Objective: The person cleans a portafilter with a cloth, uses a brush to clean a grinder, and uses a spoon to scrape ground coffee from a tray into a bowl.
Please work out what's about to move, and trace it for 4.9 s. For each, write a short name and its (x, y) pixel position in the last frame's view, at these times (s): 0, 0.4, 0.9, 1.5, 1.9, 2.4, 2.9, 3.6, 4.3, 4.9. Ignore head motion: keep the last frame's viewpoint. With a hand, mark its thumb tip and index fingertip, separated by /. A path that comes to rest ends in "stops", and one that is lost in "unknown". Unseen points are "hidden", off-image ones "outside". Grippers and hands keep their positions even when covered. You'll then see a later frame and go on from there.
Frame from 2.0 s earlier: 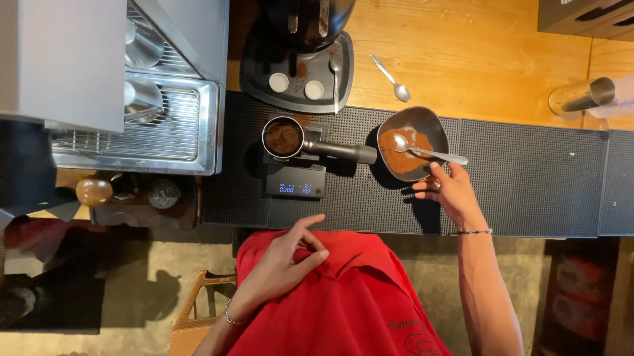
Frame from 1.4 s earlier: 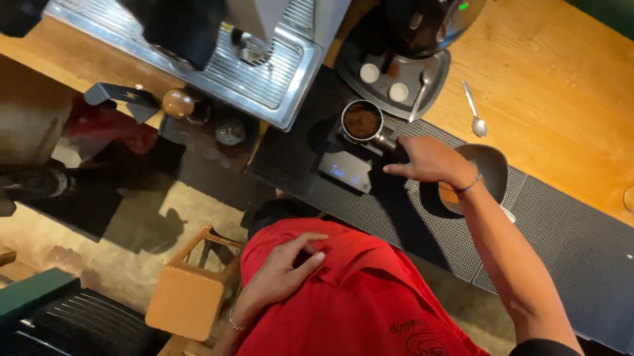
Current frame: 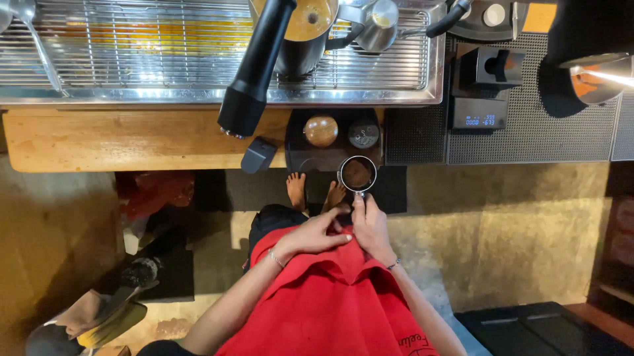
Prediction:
black dosing ring: (358, 174) (360, 176) (366, 189) (406, 138) stops
round black coffee distributor: (364, 133) (364, 133) (364, 133) (363, 133) (361, 172) (353, 176) (354, 179) (368, 150) (361, 140) (356, 132)
wooden-handled tamper: (321, 131) (321, 131) (321, 131) (321, 131) (321, 131) (321, 131) (321, 131) (321, 131) (333, 159) (346, 171)
left hand: (351, 240)/(352, 213) (370, 218)/(366, 228) (368, 218)/(363, 225) (369, 220)/(369, 229) stops
right hand: (360, 197)/(356, 208) (345, 199)/(383, 156) (351, 209)/(368, 168) (351, 153)/(360, 116) (369, 189)/(346, 160) (376, 186)/(344, 186) (374, 181)/(340, 180) (354, 167)/(363, 128) (338, 167)/(346, 169) (348, 192)/(345, 188)

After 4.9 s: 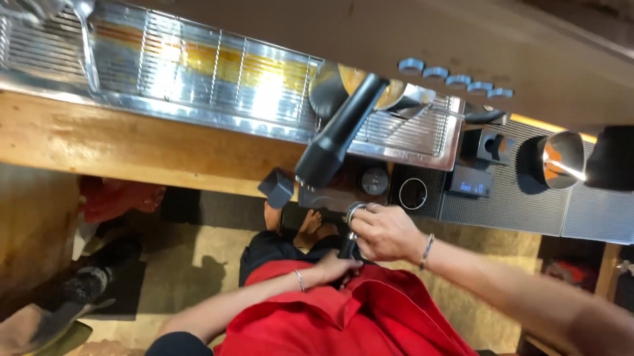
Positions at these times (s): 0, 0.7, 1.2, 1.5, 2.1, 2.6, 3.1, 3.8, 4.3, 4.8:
black-handled portafilter: (351, 238) (353, 233) (356, 232) (353, 254) (191, 208) outside outside outside stops
wooden-handled tamper: (361, 216) (346, 191) (340, 175) stops
steel espresso pitcher: (352, 91) (352, 91) (352, 91) (352, 91) (352, 91) (352, 91) (352, 91) (352, 91) (329, 93) (187, 57)
left hand: (363, 264)/(358, 273) (364, 259)/(361, 268) (366, 268)/(355, 248) (336, 282)/(313, 238) (158, 290)/(167, 277) outside/(49, 221) outside outside outside outside
right hand: (361, 236)/(359, 232) (357, 206)/(346, 187) (347, 237)/(359, 234) (334, 261)/(335, 262) (197, 232)/(204, 224) outside (36, 33)/(78, 16) (353, 147)/(355, 148) (379, 112)/(371, 117) (243, 86)/(247, 73)

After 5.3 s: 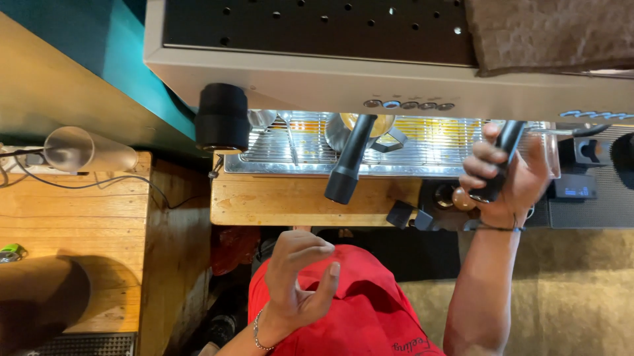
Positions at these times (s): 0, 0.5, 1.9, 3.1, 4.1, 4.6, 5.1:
black-handled portafilter with steel end cap: (500, 158) (461, 147) outside outside outside outside outside
left hand: (332, 261)/(328, 251) (364, 279)/(363, 270) outside outside outside outside outside
right hand: (536, 138)/(496, 135) (463, 114)/(478, 137) outside outside/(219, 350) outside outside outside

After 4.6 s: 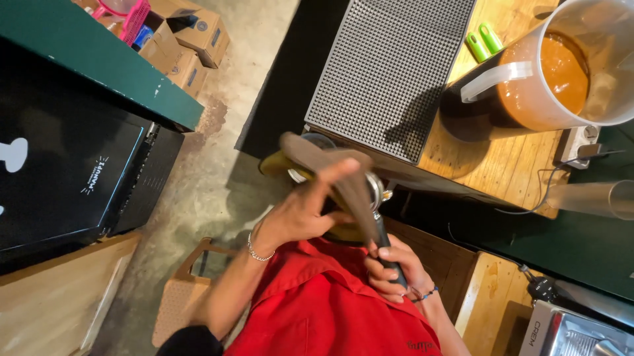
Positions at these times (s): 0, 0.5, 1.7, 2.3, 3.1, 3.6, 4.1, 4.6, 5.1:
black-handled portafilter with steel end cap: (377, 222) (368, 214) outside outside (364, 279) (373, 264) (380, 269) (355, 280) (386, 306)
brown and yellow cloth: (332, 183) (332, 208) hidden hidden (334, 177) (334, 177) (324, 180) (359, 242) (332, 202)
left hand: (350, 216)/(350, 165) (354, 201)/(348, 174) (310, 204)/(324, 189) (293, 269)/(292, 274) (325, 222)/(327, 222) (332, 196)/(336, 188) (331, 194)/(332, 186) (342, 231)/(339, 235) (332, 174)/(320, 152)
right hand: (379, 253)/(375, 254) (359, 244)/(369, 247) outside outside (347, 283)/(352, 287) (356, 260)/(356, 267) (354, 257)/(360, 259) (342, 286)/(340, 295) (363, 317)/(369, 321)

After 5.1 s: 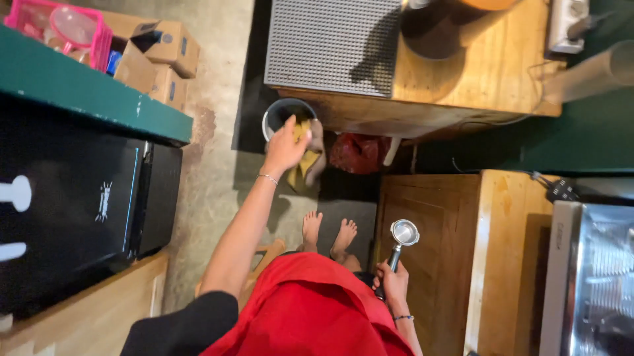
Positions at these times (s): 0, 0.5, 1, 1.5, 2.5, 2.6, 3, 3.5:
black-handled portafilter with steel end cap: (398, 248) (428, 315) outside outside outside outside outside outside
brown and yellow cloth: (308, 153) (320, 149) (330, 165) (330, 165) hidden hidden hidden hidden
left hand: (307, 133)/(293, 116) (287, 126)/(281, 124) (297, 139)/(282, 151) unknown
right hand: (378, 264)/(385, 266) (397, 320)/(404, 326) outside outside outside outside outside outside

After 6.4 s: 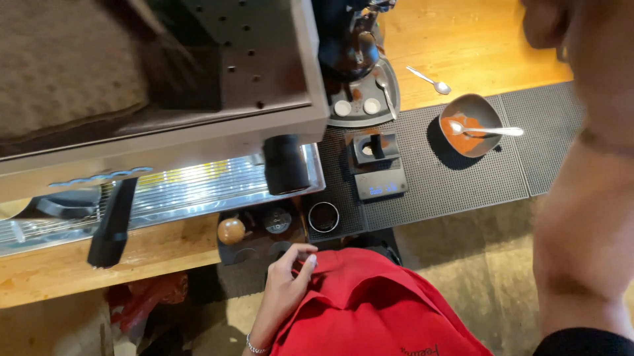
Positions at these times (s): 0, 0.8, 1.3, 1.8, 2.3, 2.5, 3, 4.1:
small white cap: (343, 108) (342, 109) (382, 114) (428, 121) (416, 129) (416, 129) (416, 129) hidden
small white cap: (371, 106) (438, 83) (455, 78) stops
small black brush: hidden (358, 103) (451, 50) (491, 92) (415, 164) (415, 164) (417, 163) (388, 109)
black portafilter stand: (374, 149) (374, 149) (374, 149) (374, 149) (374, 149) (374, 149) (374, 149) (355, 114)
left hand: (312, 258)/(317, 253) (328, 118)/(327, 116) (340, 116)/(330, 100) (443, 111)/(428, 94) (365, 196)/(364, 190) (367, 195)/(359, 187) (390, 166)/(343, 125) (371, 127)/(349, 96)
right hand: (480, 17)/(476, 23) (383, 112)/(379, 112) (458, 74)/(457, 68) (478, 117)/(476, 113) (405, 191)/(419, 190) (404, 190)/(418, 190) (405, 190)/(420, 190) (403, 112)/(398, 114)

